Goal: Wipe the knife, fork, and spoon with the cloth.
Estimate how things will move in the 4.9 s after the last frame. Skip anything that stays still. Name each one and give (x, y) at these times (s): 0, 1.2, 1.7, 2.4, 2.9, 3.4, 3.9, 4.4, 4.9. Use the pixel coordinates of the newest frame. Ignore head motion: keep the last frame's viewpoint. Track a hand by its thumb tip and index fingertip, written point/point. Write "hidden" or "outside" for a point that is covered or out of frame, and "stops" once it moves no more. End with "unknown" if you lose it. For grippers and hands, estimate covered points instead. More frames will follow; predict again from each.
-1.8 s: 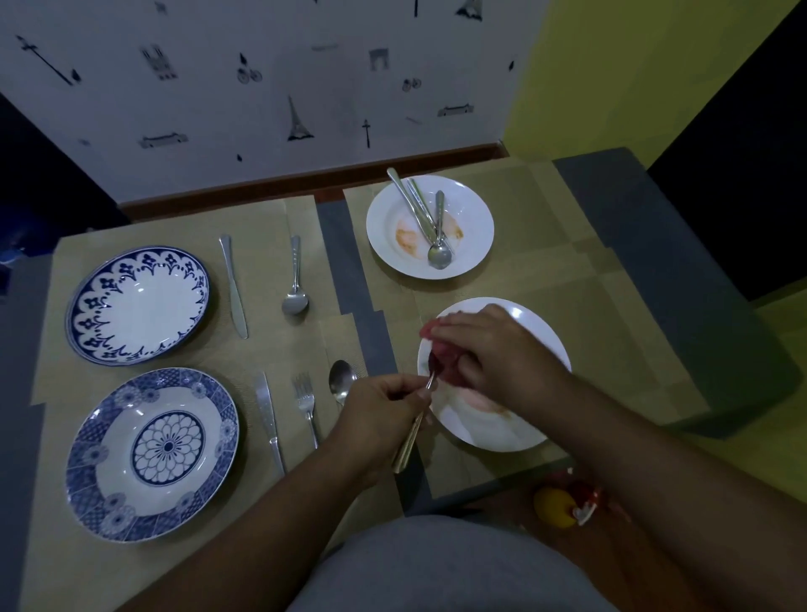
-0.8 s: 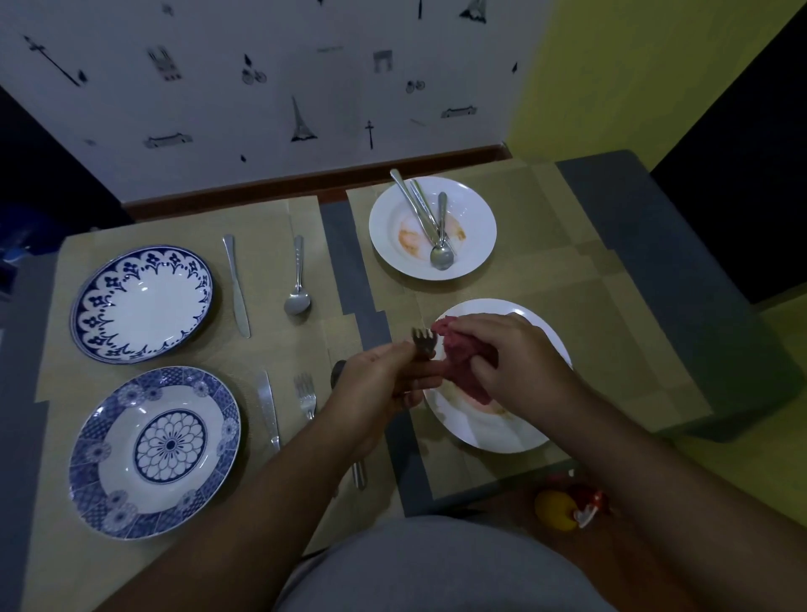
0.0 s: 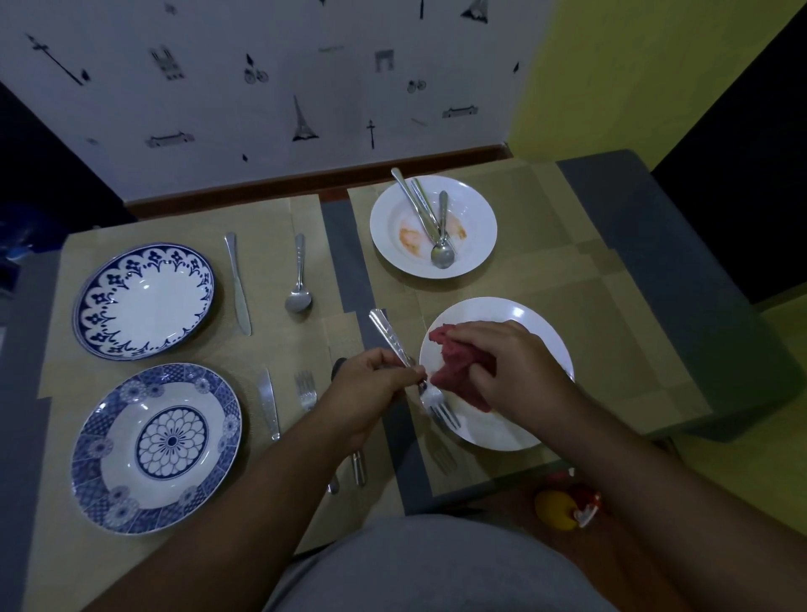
red cloth: (460, 367) (450, 372) (435, 373) (432, 374) (428, 382) (432, 394) (438, 401) (441, 397) (456, 415)
silver fork: (414, 370) (379, 366) (278, 340) (270, 317) (271, 310) (268, 298) (261, 282) stops
left hand: (420, 374)/(417, 369) (377, 352)/(368, 348) (275, 333)/(275, 321) (268, 308)/(270, 304) (211, 263)/(260, 302) (290, 320)/(295, 321) (310, 335)/(283, 310) (298, 322)/(278, 296) (347, 355)/(331, 314)
right hand: (464, 365)/(443, 327) (461, 372)/(429, 339) (442, 373)/(415, 340) (451, 390)/(405, 332) (448, 395)/(397, 343) (449, 405)/(402, 358) (463, 421)/(408, 364) (460, 408)/(413, 366) (474, 414)/(448, 371)

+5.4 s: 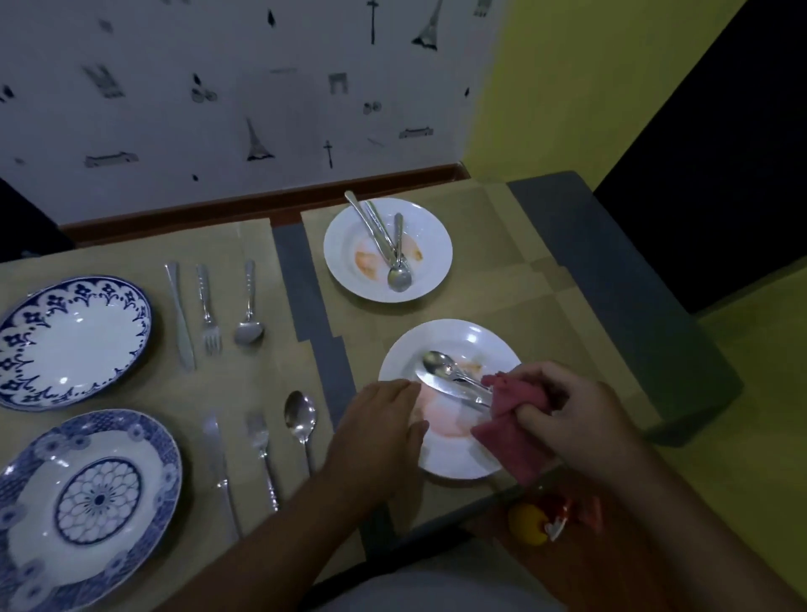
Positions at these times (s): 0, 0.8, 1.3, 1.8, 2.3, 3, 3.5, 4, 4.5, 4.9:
red cloth: (512, 425) (576, 380) (514, 392) (455, 363) (453, 364) (484, 372) (461, 394) (502, 342) (594, 347) (629, 355)
silver table knife: (464, 395) (471, 394) (425, 362) (449, 398) (462, 394) (454, 404) (466, 395) (460, 397) (562, 359) (575, 355)
left hand: (428, 417)/(422, 378) (484, 410)/(488, 402) (443, 382)/(453, 378) (448, 404)/(448, 395) (464, 411)/(462, 389) (458, 410)/(461, 402) (461, 419)/(479, 405) (460, 409)/(458, 396) (557, 368)/(556, 362) (563, 358)/(563, 350)
right hand: (518, 410)/(508, 385) (570, 371)/(559, 349) (514, 374)/(503, 352) (465, 380)/(442, 350) (469, 370)/(445, 355) (498, 385)/(469, 359) (486, 398)/(462, 397) (511, 337)/(483, 315) (599, 344)/(583, 312) (631, 352)/(615, 320)

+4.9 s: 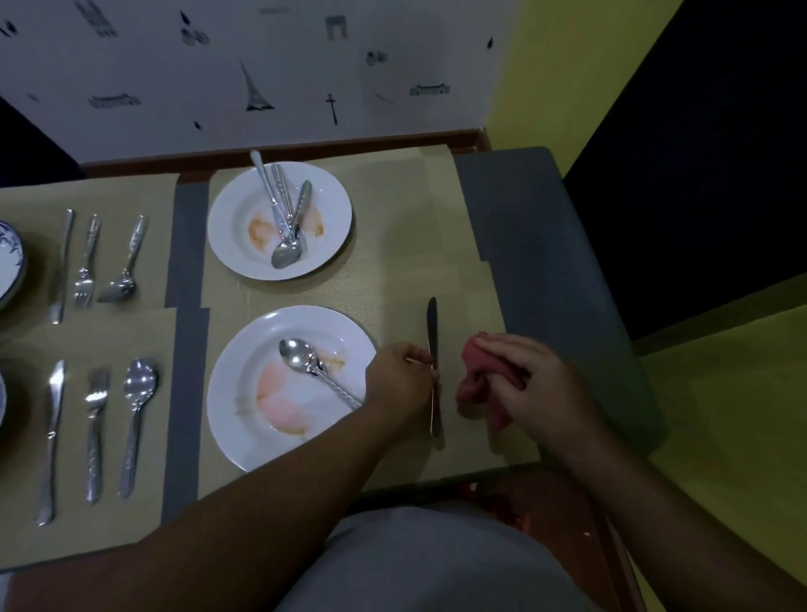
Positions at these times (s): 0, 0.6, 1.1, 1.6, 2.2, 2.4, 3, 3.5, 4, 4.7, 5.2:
red cloth: (484, 380) (481, 378) (459, 389) (386, 397) (331, 390) (315, 387) (256, 372) (254, 372) (253, 330) (247, 382) (287, 342)
silver table knife: (434, 368) (430, 345) (414, 357) (386, 342) stops
silver spoon: (330, 381) (330, 381) (330, 381) (328, 385) (291, 393) (280, 399) (254, 432) (248, 430) (238, 409) (237, 425) (248, 397)
left hand: (430, 369)/(432, 360) (437, 404)/(443, 349) (416, 413)/(421, 383) (337, 376)/(323, 389) (297, 394)/(292, 391) (281, 396)/(282, 394) (256, 420)/(265, 412) (248, 427)/(257, 416) (242, 414)/(250, 405) (250, 412)/(251, 408) (246, 411)/(257, 403)
right hand: (489, 377)/(478, 336) (487, 375)/(472, 335) (466, 384)/(449, 346) (400, 394)/(368, 359) (348, 390)/(311, 358) (329, 387)/(294, 353) (278, 392)/(254, 386) (278, 382)/(253, 378) (263, 337)/(254, 326) (259, 377)/(244, 380) (302, 333)/(279, 343)

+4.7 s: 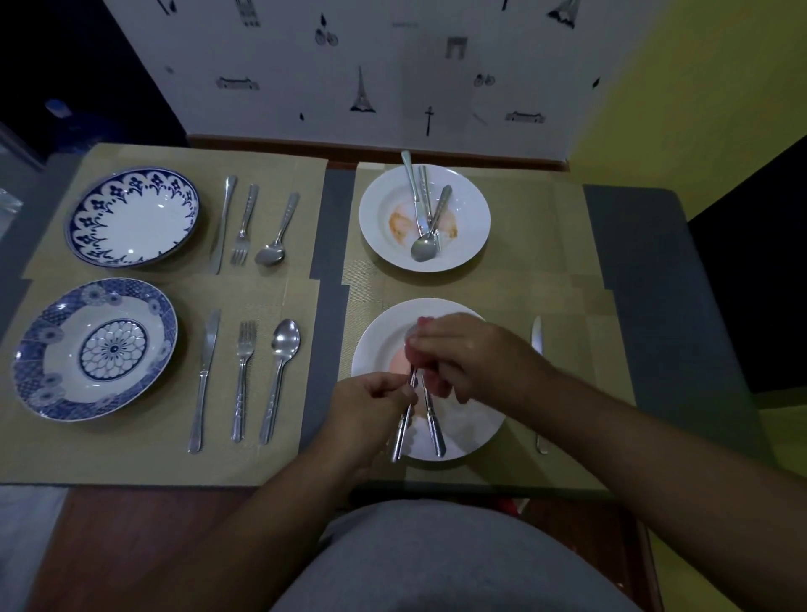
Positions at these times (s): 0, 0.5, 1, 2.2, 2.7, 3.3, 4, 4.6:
red cloth: (425, 360) (458, 331) (557, 359) (660, 390) (556, 383) (501, 383) (425, 380) (442, 338)
silver spoon: (409, 397) (418, 374) (501, 367) (611, 384) (600, 372) stops
silver fork: (430, 408) (430, 408) (430, 408) (430, 408) (432, 388) (429, 387) (419, 414) (414, 403)
left hand: (411, 388)/(420, 384) (408, 386)/(418, 381) (500, 366)/(514, 367) (610, 381)/(608, 391) (478, 370)/(487, 377) (439, 384)/(425, 374) (423, 410)/(438, 389) (409, 417)/(425, 400)
right hand: (439, 357)/(420, 358) (473, 325)/(451, 330) (574, 350)/(548, 336) (669, 384)/(647, 356) (573, 376)/(551, 371) (517, 379)/(500, 385) (443, 389)/(418, 382) (457, 345)/(439, 339)

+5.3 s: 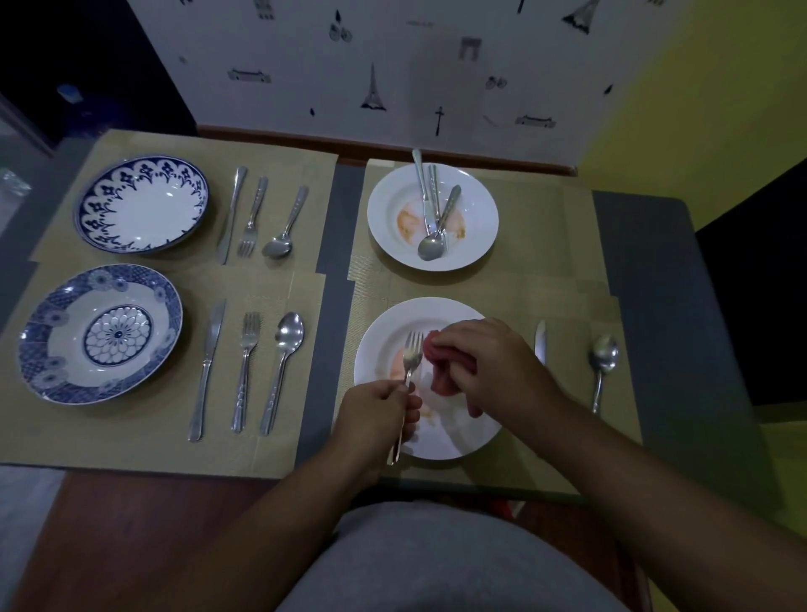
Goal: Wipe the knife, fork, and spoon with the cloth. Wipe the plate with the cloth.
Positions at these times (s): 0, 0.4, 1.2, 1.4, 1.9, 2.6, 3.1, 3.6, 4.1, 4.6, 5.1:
red cloth: (445, 366) (435, 384) (451, 356) (424, 369) (485, 333) (620, 405) (642, 414) (632, 407) (513, 398) (432, 367) (393, 358)
silver fork: (403, 397) (414, 398) (402, 374) (413, 388) (420, 384) (568, 380) (582, 387) (573, 374) stops
white plate: (431, 379) (431, 379) (431, 379) (431, 379) (431, 379) (431, 379) (431, 379) (431, 379) (431, 379) (439, 380) (445, 360)
left hand: (405, 387)/(421, 394) (417, 393)/(428, 386) (403, 372)/(411, 368) (414, 380)/(422, 374) (426, 384)/(434, 372) (566, 381)/(570, 379) (584, 389)/(586, 388) (579, 379)/(583, 386) (408, 359)/(417, 364) (364, 357)/(380, 358) (362, 335)/(379, 339)
right hand: (450, 361)/(430, 348) (445, 371)/(427, 372) (456, 351)/(439, 347) (434, 372)/(414, 362) (502, 329)/(478, 324) (636, 399)/(611, 375) (655, 408)/(632, 383) (647, 398)/(625, 376) (531, 387)/(500, 376) (439, 394)/(436, 349) (389, 373)/(383, 355)

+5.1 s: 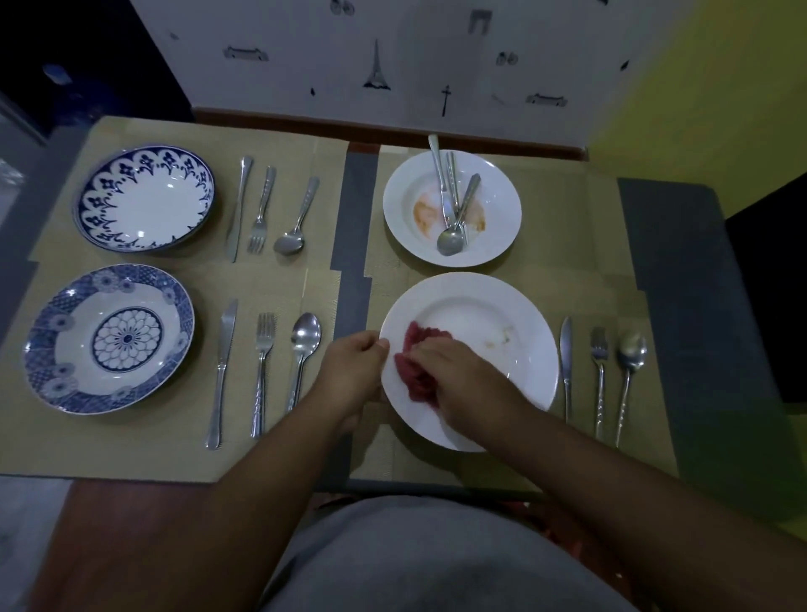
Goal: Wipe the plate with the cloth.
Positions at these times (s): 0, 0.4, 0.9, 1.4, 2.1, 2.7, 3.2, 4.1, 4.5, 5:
red cloth: (419, 362) (421, 379) (446, 331) (437, 338) (459, 363) (456, 325) (454, 324) (467, 379) (447, 328) (476, 324)
white plate: (469, 361) (466, 371) (484, 364) (483, 361) (472, 340) (472, 356) (466, 352) (470, 345) (477, 351) (465, 351)
left hand: (385, 338)/(402, 342) (385, 330)/(403, 334) (395, 334)/(415, 337) (393, 329)/(413, 332) (385, 320)/(405, 317) (384, 324)/(405, 325) (378, 331)/(403, 332) (387, 331)/(398, 327) (390, 333)/(408, 322) (380, 340)/(397, 329)
right hand: (415, 378)/(407, 359) (422, 395)/(403, 353) (453, 337)/(447, 323) (453, 350)/(434, 357) (458, 381)/(449, 365) (454, 341)/(447, 348) (448, 344)/(448, 341) (459, 407)/(457, 350) (452, 346)/(446, 328) (476, 328)/(479, 325)

